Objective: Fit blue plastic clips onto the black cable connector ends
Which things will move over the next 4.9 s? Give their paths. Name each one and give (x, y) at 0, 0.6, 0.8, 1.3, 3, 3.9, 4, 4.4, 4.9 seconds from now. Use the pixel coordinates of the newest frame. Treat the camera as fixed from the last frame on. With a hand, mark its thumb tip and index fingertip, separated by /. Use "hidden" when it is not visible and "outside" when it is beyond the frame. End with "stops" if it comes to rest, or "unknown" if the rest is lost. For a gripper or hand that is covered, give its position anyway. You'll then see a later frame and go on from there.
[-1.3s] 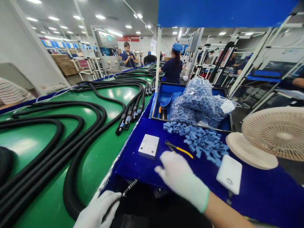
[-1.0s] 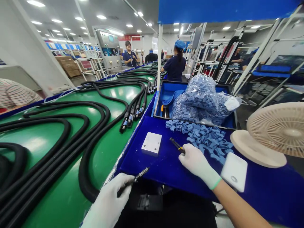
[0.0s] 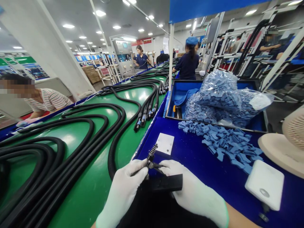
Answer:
black corrugated hose with connector: (115, 141) (118, 137) (120, 137) (123, 136) (125, 133) (119, 138) (116, 141) (114, 140) (109, 136)
yellow-handled pliers: (158, 168) (165, 169) (167, 170) (166, 170) hidden (187, 168) stops
left hand: (147, 169)/(150, 162) (156, 155)/(159, 147) (157, 155)/(161, 149) (156, 156)/(156, 148) (152, 149)/(153, 144) (160, 171)/(163, 169) (158, 172)/(162, 174) (156, 174)/(158, 179) (152, 169)/(154, 160)
right hand: (171, 181)/(159, 178) (171, 182)/(164, 172) (168, 180)/(167, 177) (167, 179)/(170, 176) unknown

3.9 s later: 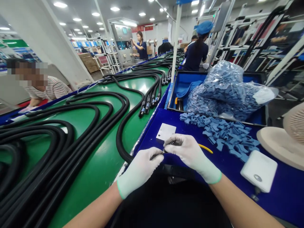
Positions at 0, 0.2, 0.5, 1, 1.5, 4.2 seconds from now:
black corrugated hose with connector: (123, 124) (119, 127) (116, 127) (106, 122) (108, 122) (156, 75)
left hand: (163, 155)/(165, 154) (161, 156)/(164, 158) (160, 158)/(160, 163) (156, 153)/(158, 145) (162, 164)/(168, 156) (167, 113)/(165, 111)
right hand: (166, 149)/(165, 146) (167, 154)/(165, 148) (166, 155)/(165, 150) (171, 151)/(168, 138) (168, 168)/(167, 151) (181, 132)/(178, 133)

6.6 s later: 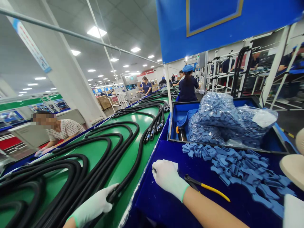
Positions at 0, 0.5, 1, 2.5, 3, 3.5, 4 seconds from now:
black corrugated hose with connector: (138, 158) (145, 147) (126, 154) stops
black corrugated hose with connector: (124, 149) (124, 149) (96, 192) hidden (66, 204) (73, 201) (99, 193)
yellow-handled pliers: (202, 186) (202, 186) (202, 186) (200, 190) (150, 209) (152, 211) (167, 213)
left hand: (106, 210)/(120, 185) (132, 179)/(140, 162) outside unknown
right hand: (155, 170)/(156, 173) (156, 170)/(156, 173) (155, 172)/(155, 174) (204, 195)/(207, 200) outside/(150, 209) outside/(154, 226) (169, 217)/(162, 212)

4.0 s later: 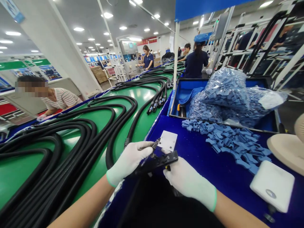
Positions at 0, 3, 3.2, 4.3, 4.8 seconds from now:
black corrugated hose with connector: (114, 136) (149, 92) (150, 93) (132, 100) (115, 139)
yellow-handled pliers: (166, 166) (195, 157) stops
blue plastic clip: hidden (212, 147) (204, 141) (146, 137) (78, 213)
left hand: (154, 147)/(158, 144) (166, 119)/(165, 116) (166, 120)/(164, 118) (145, 119)/(145, 121) (65, 216)/(63, 204)
right hand: (168, 168)/(162, 165) (215, 150)/(212, 148) (204, 143)/(202, 139) (159, 140)/(164, 140) (158, 138)/(165, 140)

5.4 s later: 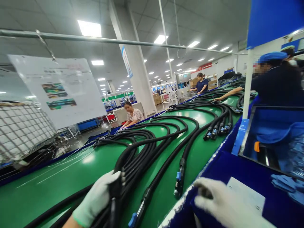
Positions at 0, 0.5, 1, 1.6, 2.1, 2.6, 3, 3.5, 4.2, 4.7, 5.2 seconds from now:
black corrugated hose with connector: (135, 146) (152, 153) (163, 155) (176, 157) (180, 155) (184, 153) (186, 154) (183, 155) (186, 159) (188, 165) (194, 131)
left hand: (124, 173)/(126, 175) (164, 190)/(160, 176) unknown
right hand: (200, 201)/(196, 192) outside outside outside outside outside outside outside outside/(260, 223) outside outside

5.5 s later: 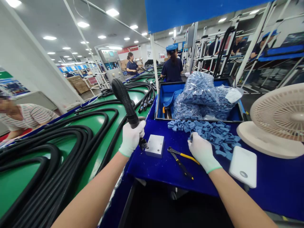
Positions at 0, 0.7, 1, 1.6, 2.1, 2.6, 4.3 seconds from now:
black corrugated hose with connector: (124, 98) (133, 99) (133, 99) (113, 118) (87, 164) stops
black corrugated hose with connector: hidden hidden hidden hidden hidden (52, 203) (61, 171)
yellow-handled pliers: (181, 158) (181, 158) (181, 158) hidden hidden hidden (163, 159)
blue plastic clip: (191, 136) (155, 140) (146, 138) (124, 157) outside stops
left hand: (146, 122)/(145, 120) (149, 125)/(148, 123) (149, 126)/(148, 124) (131, 134)/(131, 134) outside/(59, 224) outside (125, 173)/(131, 163)
right hand: (190, 140)/(192, 138) (157, 143)/(158, 145) (146, 144)/(151, 144) (153, 145)/(154, 148) (138, 154)/(139, 155) (140, 155)/(140, 154) (172, 168)/(172, 170)

